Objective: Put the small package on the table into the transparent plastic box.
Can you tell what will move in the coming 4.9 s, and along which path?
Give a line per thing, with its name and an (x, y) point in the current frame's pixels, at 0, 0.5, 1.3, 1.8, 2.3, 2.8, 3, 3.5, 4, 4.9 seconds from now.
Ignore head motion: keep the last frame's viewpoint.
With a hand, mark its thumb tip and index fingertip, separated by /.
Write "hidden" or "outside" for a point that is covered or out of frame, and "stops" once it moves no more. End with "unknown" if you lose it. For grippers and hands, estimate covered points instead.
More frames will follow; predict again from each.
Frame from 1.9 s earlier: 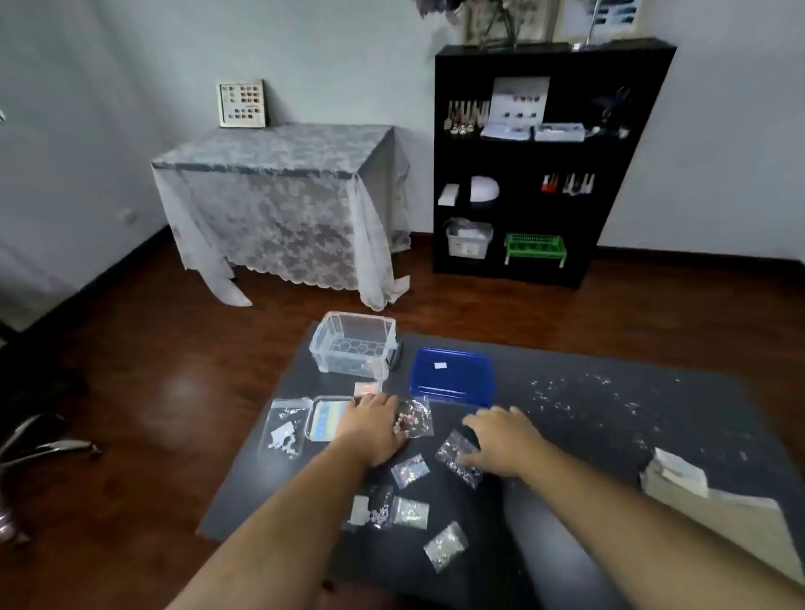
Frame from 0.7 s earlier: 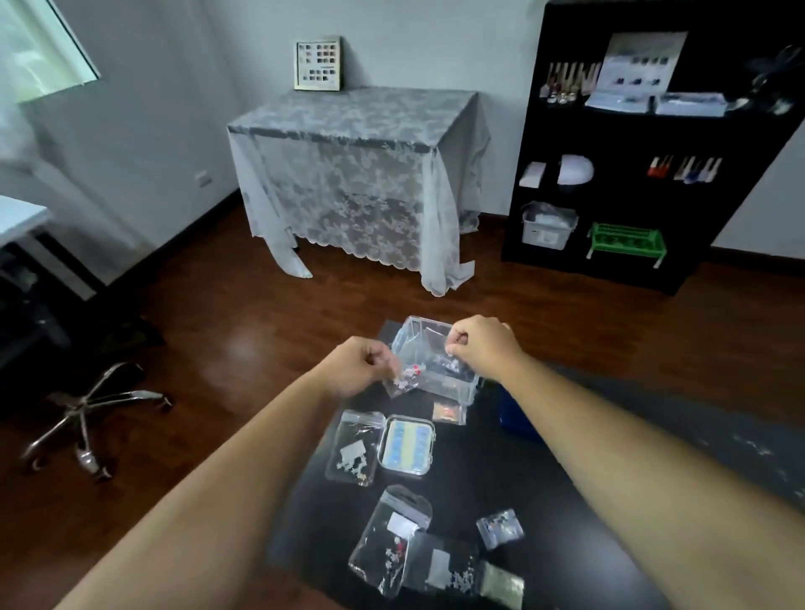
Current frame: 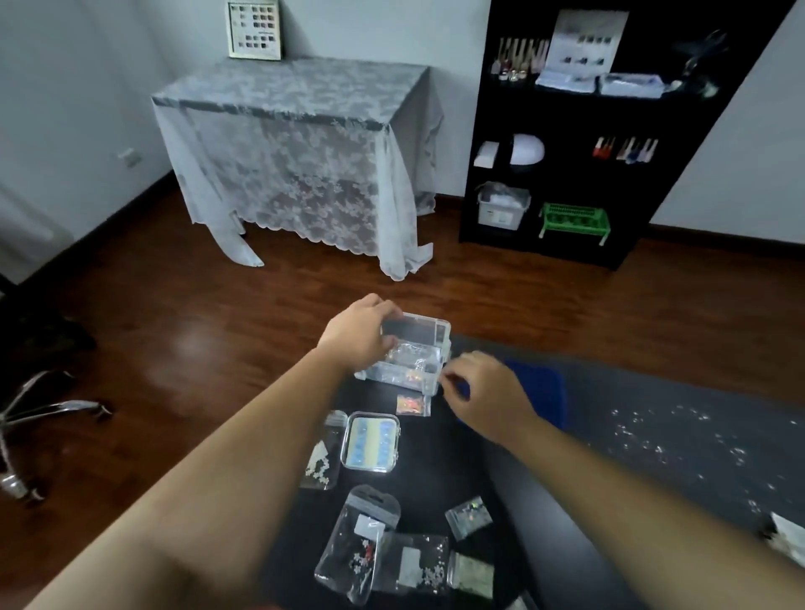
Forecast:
small orange packet: (413, 405) (413, 414) (427, 375) (401, 358) (399, 362) hidden hidden hidden hidden hidden
clear pouch of white pieces: (323, 453) (320, 453) (320, 450) (316, 406) (407, 343) (405, 355) (405, 355) (405, 355) (405, 355) hidden
small clear case with blue and yellow contents: (371, 443) (371, 443) (371, 443) (371, 443) (371, 443) (377, 441) (379, 440) (379, 437) (353, 397) (408, 361)
small packet of iridescent sequins: (468, 517) (468, 517) (468, 517) (468, 517) (468, 517) (468, 517) (470, 520) (464, 505) (399, 328) hidden
left hand: (394, 336)/(398, 313) (325, 447)/(322, 408) (313, 428)/(308, 416) (312, 382)/(307, 386) (394, 327)/(380, 331) (379, 431)/(374, 409) (390, 450)/(371, 405) (386, 456)/(368, 423) (343, 398)/(351, 387) (396, 332)/(394, 322)
right hand: (447, 379)/(446, 385) (429, 428)/(414, 396) (427, 365)/(419, 375) (409, 337)/(408, 336) (441, 352)/(443, 352) (455, 503)/(445, 463) (469, 538)/(461, 499) (468, 524)/(466, 497) (409, 340)/(410, 338) (453, 363)/(453, 365)

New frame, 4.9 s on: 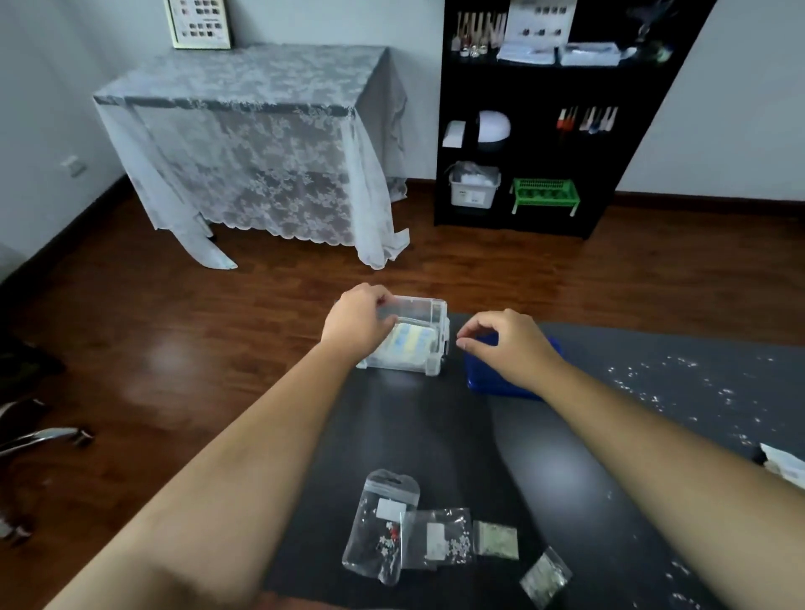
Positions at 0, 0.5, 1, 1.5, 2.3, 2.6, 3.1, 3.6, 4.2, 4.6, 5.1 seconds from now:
clear pouch of red and silver beads: (381, 526) (381, 526) (375, 519) (377, 352) (386, 343) hidden hidden hidden hidden hidden hidden
square clear bag of silver beads with white label: (438, 537) (438, 537) (435, 524) (445, 373) (398, 330) (398, 333) (398, 333) (398, 333) hidden hidden hidden
small packet of pale gold glitter: (497, 541) (497, 541) (497, 541) (497, 541) (497, 541) (497, 541) (496, 537) (491, 517) (402, 321) (393, 337) hidden
small packet of silvery gold sequins: (546, 577) (546, 577) (546, 577) (546, 577) (546, 577) (546, 577) (538, 576) (545, 527) (479, 365) (426, 317) hidden
left hand: (394, 315)/(391, 305) (391, 498)/(380, 443) (372, 532)/(367, 486) (343, 346)/(344, 346) (348, 360)/(349, 358) (395, 421)/(394, 405) (496, 553)/(482, 498) (472, 530)/(475, 534) (371, 328)/(385, 334) (368, 344)/(365, 332) (432, 374)/(432, 362)
right hand: (457, 338)/(457, 341) (437, 509)/(437, 468) (433, 515)/(442, 515) (456, 363)/(455, 372) (407, 310)/(406, 316) (433, 348)/(428, 343) (549, 586)/(525, 532) (556, 537)/(565, 535) (482, 365)/(487, 370) (432, 316)/(434, 319) (490, 350)/(494, 339)

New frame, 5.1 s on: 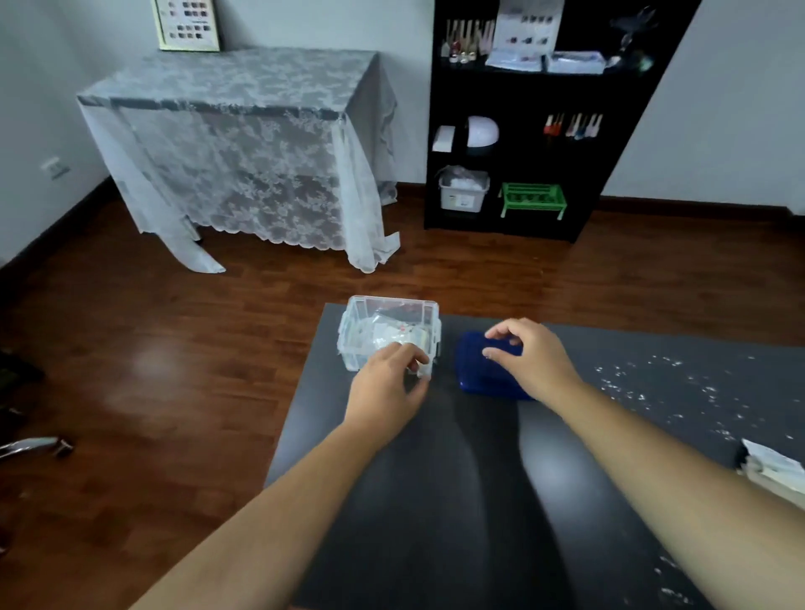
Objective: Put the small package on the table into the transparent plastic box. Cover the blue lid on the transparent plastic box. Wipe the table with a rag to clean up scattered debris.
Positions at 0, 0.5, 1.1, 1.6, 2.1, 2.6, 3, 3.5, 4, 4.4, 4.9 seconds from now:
blue plastic lid: (499, 366) (506, 366) (506, 335) (395, 321) (391, 327) stops
beige rag with white tag: (777, 475) (777, 475) (777, 475) (777, 475) (777, 475) (777, 475) (777, 475) (777, 475) outside (795, 414) outside
left hand: (425, 375)/(425, 363) (505, 387)/(465, 349) (478, 353)/(457, 313) (369, 322)/(343, 298) (365, 329)/(336, 326) (353, 336)/(345, 324) (353, 331)/(336, 316) (566, 406)/(558, 371) (585, 420)/(564, 389) (585, 407)/(562, 379) (585, 405)/(559, 377)
right hand: (483, 351)/(486, 340) (538, 374)/(550, 351) (553, 336)/(556, 320) (431, 331)/(443, 306) (426, 337)/(451, 321) (425, 341)/(442, 321) (432, 341)/(443, 318) (670, 423)/(676, 393) (801, 513)/outside (718, 394)/(759, 375) (774, 433)/outside

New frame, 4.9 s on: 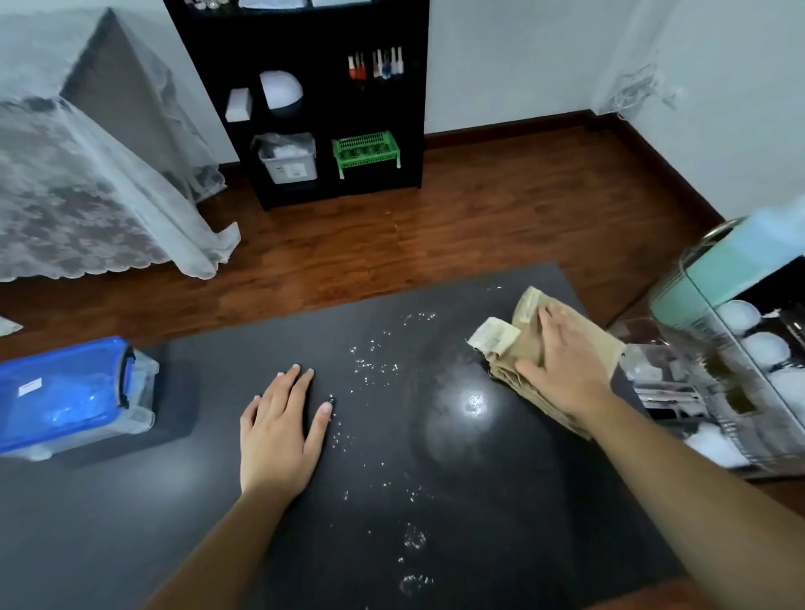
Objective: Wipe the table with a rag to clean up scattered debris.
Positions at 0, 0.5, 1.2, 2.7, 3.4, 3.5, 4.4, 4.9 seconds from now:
beige rag with white tag: (555, 360) (494, 446) (431, 443) (319, 553) (383, 552) (468, 516) (562, 401) (585, 480)
left hand: (322, 403)/(308, 374) (317, 402)/(309, 375) (258, 439)/(246, 406) (89, 567)/(94, 509) (144, 536)/(122, 491) (187, 529)/(166, 481) (288, 493)/(259, 450) (323, 444)/(294, 409)
right hand: (515, 360)/(547, 305) (455, 485)/(452, 406) (408, 494)/(390, 423) outside/(185, 606) outside/(249, 595) (389, 595)/(357, 529) (510, 412)/(511, 367) (543, 502)/(529, 448)

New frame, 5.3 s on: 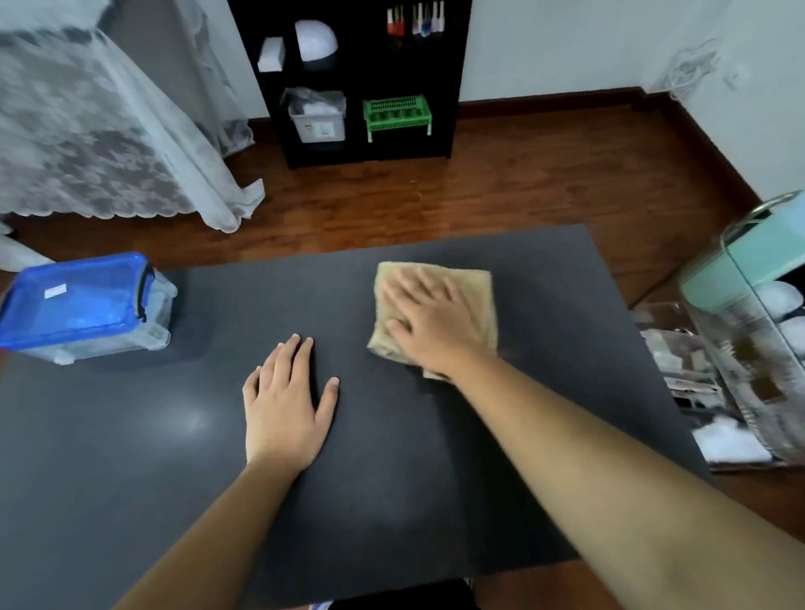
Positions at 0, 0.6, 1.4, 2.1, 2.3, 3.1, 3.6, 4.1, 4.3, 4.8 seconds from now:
beige rag with white tag: (433, 317) (602, 344) (422, 520) (162, 533) (270, 423) (372, 464) (337, 565) (260, 503) (388, 462) (470, 484)
left hand: (330, 378)/(305, 343) (332, 378)/(306, 343) (150, 496)/(147, 448) (50, 547)/(67, 489) (58, 542)/(68, 489) (71, 538)/(67, 489) (154, 501)/(138, 449) (165, 482)/(150, 437) (220, 475)/(205, 427) (338, 427)/(317, 378)
right hand: (392, 319)/(390, 281) (561, 326)/(569, 289) (370, 485)/(415, 434) (134, 540)/(137, 469) (241, 423)/(240, 372) (333, 454)/(340, 397) (294, 568)/(294, 490) (215, 521)/(210, 455) (348, 452)/(337, 400) (406, 475)/(419, 409)

